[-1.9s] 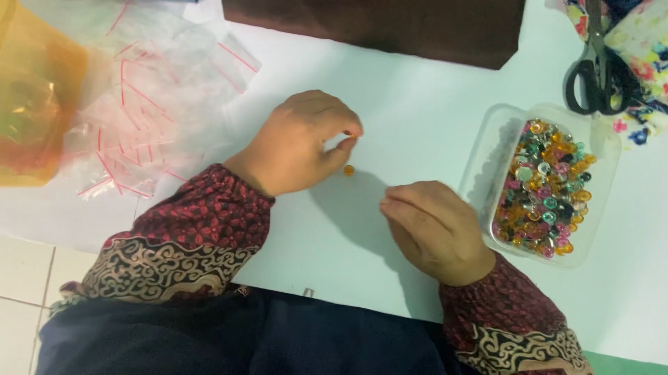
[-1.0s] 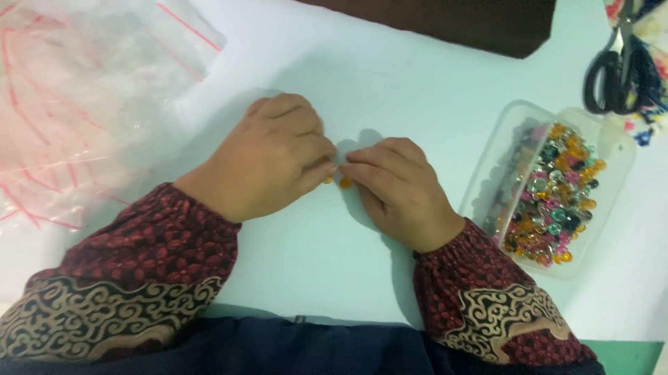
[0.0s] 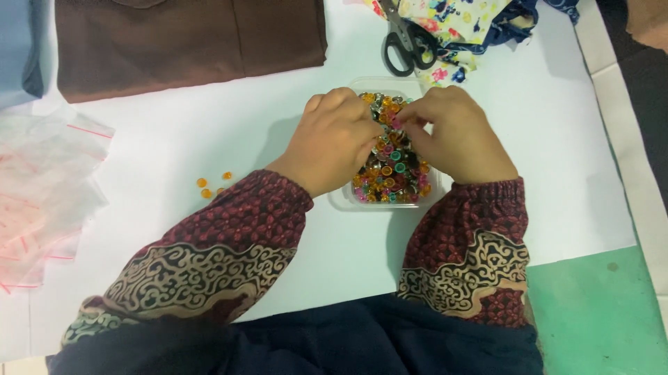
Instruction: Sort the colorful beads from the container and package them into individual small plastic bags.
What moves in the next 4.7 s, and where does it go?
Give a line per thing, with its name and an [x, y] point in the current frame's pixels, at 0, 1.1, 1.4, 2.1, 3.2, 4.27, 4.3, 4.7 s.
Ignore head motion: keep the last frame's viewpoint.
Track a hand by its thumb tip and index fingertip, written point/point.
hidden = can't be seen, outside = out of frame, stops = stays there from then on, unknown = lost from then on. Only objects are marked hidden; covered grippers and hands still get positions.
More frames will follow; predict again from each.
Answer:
orange bead: hidden [243, 152] [141, 178] [215, 179] hidden [215, 181] stops
orange bead: hidden [340, 132] [228, 237] [230, 184] hidden [227, 189] stops
left hand: [374, 135]/[375, 136] [242, 152]/[236, 149] [141, 177]/[135, 176] [214, 181]/[213, 178] [215, 184]/[224, 180] [369, 178]/[373, 173] [369, 178]/[372, 173] [371, 174]/[376, 167]
right hand: [408, 125]/[398, 118] [340, 126]/[342, 129] [228, 234]/[221, 230] [237, 182]/[232, 179] [344, 148]/[333, 135] [404, 156]/[394, 151] [399, 158]/[389, 154] [396, 159]/[401, 162]

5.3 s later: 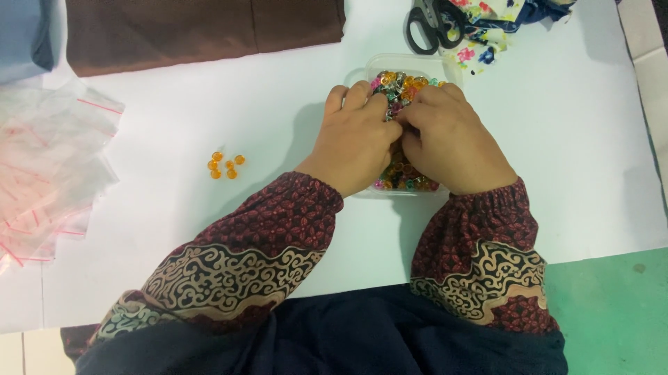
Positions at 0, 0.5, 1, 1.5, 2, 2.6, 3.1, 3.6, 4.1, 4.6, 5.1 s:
orange bead: hidden [335, 151] [197, 134] [224, 147] [222, 143] [230, 150] stops
left hand: [382, 139]/[384, 142] [327, 152]/[327, 143] [192, 140]/[194, 133] [204, 149]/[217, 144] [194, 150]/[219, 142] [206, 154]/[225, 149] [185, 144]/[208, 134] [197, 133]/[211, 127] [398, 119]/[408, 119] [385, 136]/[390, 129] [369, 132]/[389, 112]
right hand: [413, 128]/[409, 139] [392, 110]/[383, 108] [230, 146]/[221, 144] [248, 146]/[226, 148] [254, 147]/[236, 145] [244, 143]/[228, 148] [249, 145]/[226, 144] [355, 77]/[343, 81] [471, 81]/[457, 68] [418, 103]/[403, 99] [431, 135]/[403, 131]

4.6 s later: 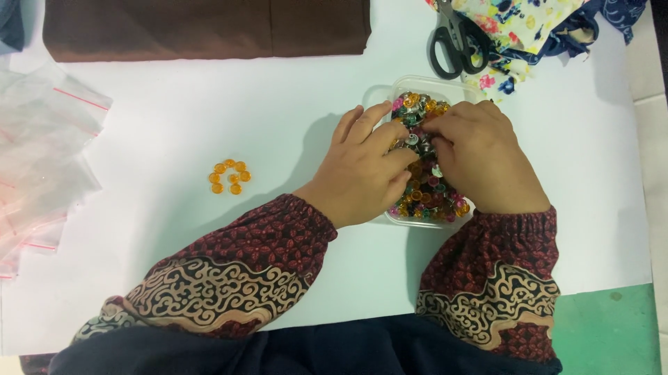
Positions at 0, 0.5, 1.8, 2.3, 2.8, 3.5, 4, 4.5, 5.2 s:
orange bead: hidden hidden hidden hidden hidden hidden hidden [173, 153] [221, 167]
orange bead: hidden hidden hidden hidden hidden hidden hidden [203, 141] [236, 156]
left hand: [406, 168]/[411, 160] [388, 161]/[413, 144] [386, 155]/[420, 126] [403, 166]/[403, 174] [374, 173]/[381, 188] [392, 171]/[397, 180] [356, 204]/[353, 196] [174, 154]/[163, 159] [209, 172]/[214, 168]
right hand: [440, 135]/[425, 128] [456, 174]/[424, 163] [475, 146]/[437, 131] [433, 172]/[425, 163] [429, 171]/[418, 164] [428, 173]/[425, 176] [400, 160]/[396, 167] [209, 138]/[203, 140] [245, 151]/[227, 153]

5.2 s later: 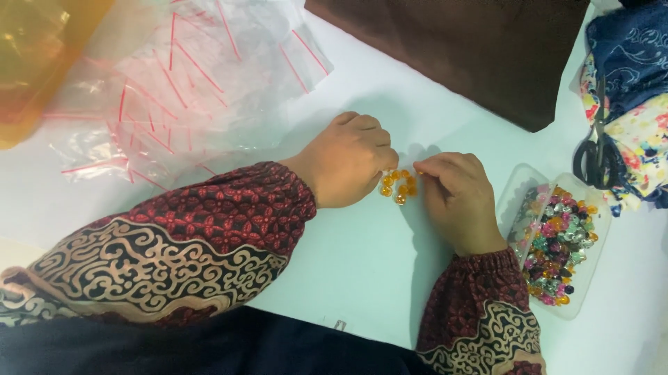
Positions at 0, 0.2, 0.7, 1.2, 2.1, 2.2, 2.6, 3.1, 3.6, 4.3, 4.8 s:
small clear zip bag: hidden hidden hidden hidden [530, 178] [512, 179] [469, 165] [476, 176] [468, 183] stops
left hand: [377, 171]/[381, 169] [378, 171]/[383, 169] [395, 176]/[392, 167] [297, 87]/[302, 88] [498, 159]/[515, 158] [494, 155]/[509, 155] [453, 139]/[467, 139] [452, 198]/[523, 155] [448, 189]/[506, 157] [456, 196]/[505, 152] [458, 201]/[499, 162]
right hand: [427, 170]/[416, 166] [429, 169]/[415, 166] [440, 167]/[427, 159] [401, 187]/[395, 180] [529, 191]/[557, 153] [523, 183]/[523, 152] [490, 171]/[484, 154] [478, 174]/[472, 172] [472, 180]/[462, 185] [493, 184]/[471, 187] [487, 176]/[475, 178]

